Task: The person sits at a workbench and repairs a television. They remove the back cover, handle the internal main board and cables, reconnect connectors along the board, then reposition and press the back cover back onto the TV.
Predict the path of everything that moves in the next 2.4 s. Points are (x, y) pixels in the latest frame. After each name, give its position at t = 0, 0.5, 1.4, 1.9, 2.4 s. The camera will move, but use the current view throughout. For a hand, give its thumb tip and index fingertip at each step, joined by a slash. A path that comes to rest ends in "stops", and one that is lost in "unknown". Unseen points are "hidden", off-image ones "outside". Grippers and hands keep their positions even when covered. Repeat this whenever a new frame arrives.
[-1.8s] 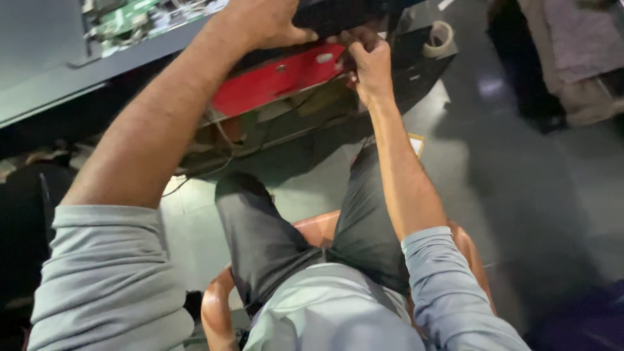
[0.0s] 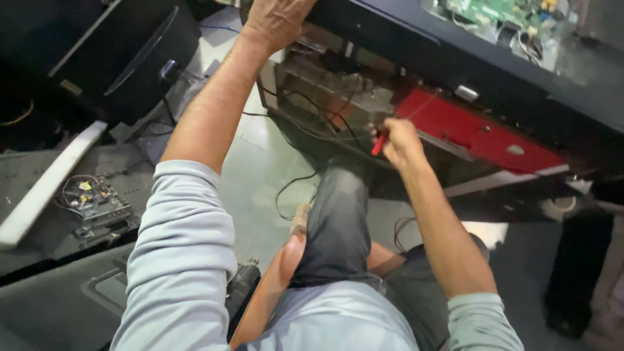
flat-screen television: hidden (482, 8) (504, 20) (510, 16) (512, 41)
black TV back cover: hidden (469, 48) (484, 55) (490, 64) (486, 92)
red-handled screwdriver: (379, 142) hidden hidden (568, 128) (574, 148)
right hand: (382, 120)/(377, 118) (388, 65)/(415, 6) (491, 105)/(522, 79) (514, 101)/(541, 66) (507, 128)/(530, 99)

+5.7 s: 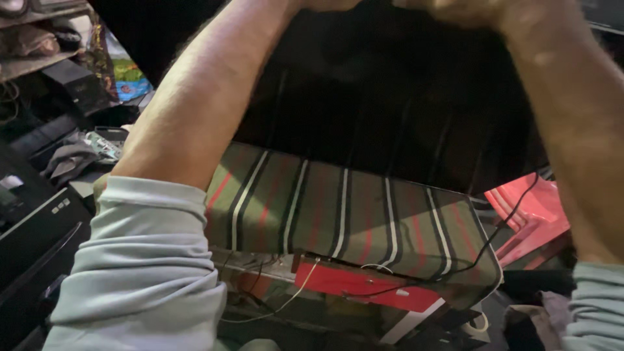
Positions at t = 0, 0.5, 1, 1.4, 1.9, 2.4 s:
flat-screen television: hidden (367, 92) (369, 74) (369, 80) stops
black TV back cover: hidden (599, 6) outside outside stops

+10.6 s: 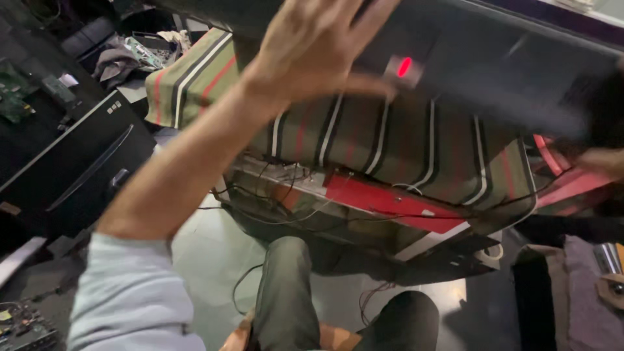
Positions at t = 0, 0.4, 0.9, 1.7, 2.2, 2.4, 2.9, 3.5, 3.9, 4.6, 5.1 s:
flat-screen television: (439, 49) (354, 114) (360, 105) (361, 105) (358, 153) stops
black TV back cover: (458, 54) (364, 157) (368, 151) (354, 142) (353, 144) (354, 144) (357, 146) (352, 145) (353, 146) (367, 112) (369, 115)
left hand: (383, 89)/outside (339, 188)/(338, 148) (342, 174)/(350, 143) (297, 155)/(291, 101) (261, 146)/(258, 100) (262, 148)/(257, 102) (261, 149)/(253, 104) (261, 145)/(251, 100) (261, 145)/(252, 101) (272, 113)/(277, 69) (272, 112)/(271, 75)
right hand: (536, 127)/(584, 78) (447, 227)/(480, 193) (445, 194)/(450, 171) (445, 199)/(472, 162) (452, 203)/(475, 169) (446, 204)/(475, 168) (446, 205)/(478, 176) (446, 201)/(478, 173) (445, 201)/(482, 174) (481, 173)/(498, 132) (471, 172)/(491, 134)

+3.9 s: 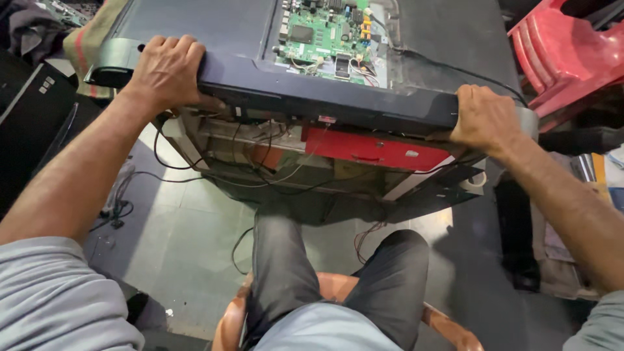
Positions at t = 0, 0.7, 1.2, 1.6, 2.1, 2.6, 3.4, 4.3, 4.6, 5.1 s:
black TV back cover: (327, 90) (336, 47) (339, 50) stops
red-handled screwdriver: hidden hidden hidden hidden hidden (363, 125) (317, 231) (333, 251) (338, 203) hidden
black power cord with plug: (162, 119) (162, 119) (162, 119) (162, 119) (162, 119) (141, 127) (147, 167) (218, 245) (233, 197) (275, 122)
left hand: (219, 105)/(196, 52) (222, 64)/(216, 5) (224, 64)/(213, 16) unknown
right hand: (428, 137)/(465, 102) (464, 101)/(481, 51) (453, 101)/(473, 54) (423, 94)/(448, 47) (348, 115)/(354, 95) (346, 121)/(350, 105) (308, 235)/(309, 227) (325, 251)/(331, 249) (327, 198)/(331, 198) (319, 111)/(315, 93)

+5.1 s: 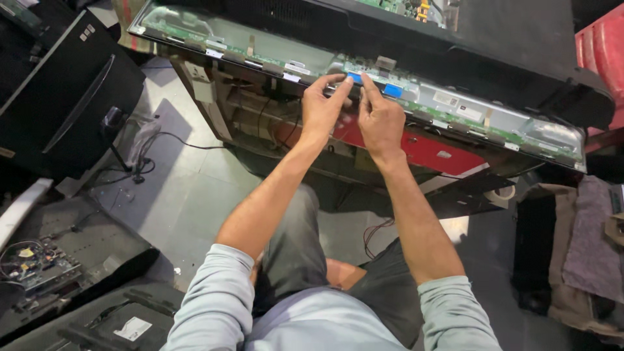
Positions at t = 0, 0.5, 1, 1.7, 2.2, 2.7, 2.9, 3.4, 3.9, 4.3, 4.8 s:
red-handled screwdriver: hidden hidden hidden (377, 115) (354, 116) hidden hidden hidden hidden hidden hidden
black power cord with plug: (330, 92) (331, 86) (331, 87) (339, 92) (340, 91) (342, 93) (341, 89) (339, 88) (342, 88) (340, 86) (338, 84)
left hand: (350, 82)/(346, 77) (350, 78)/(347, 76) (350, 78)/(348, 78) (348, 65)/(346, 74) (351, 67)/(348, 74) (353, 66)/(349, 72) (352, 66)/(349, 72) (351, 63)/(347, 72) (353, 66)/(350, 73) (356, 65)/(350, 71) (357, 55)/(345, 71)
right hand: (362, 92)/(362, 72) (362, 104)/(359, 78) (362, 103)/(358, 81) (381, 83)/(372, 89) (385, 70)/(379, 83) (377, 92)/(386, 76) (377, 96)/(394, 70) (377, 99)/(390, 68) (379, 98)/(388, 68) (374, 96)/(388, 67) (369, 98)/(382, 65)

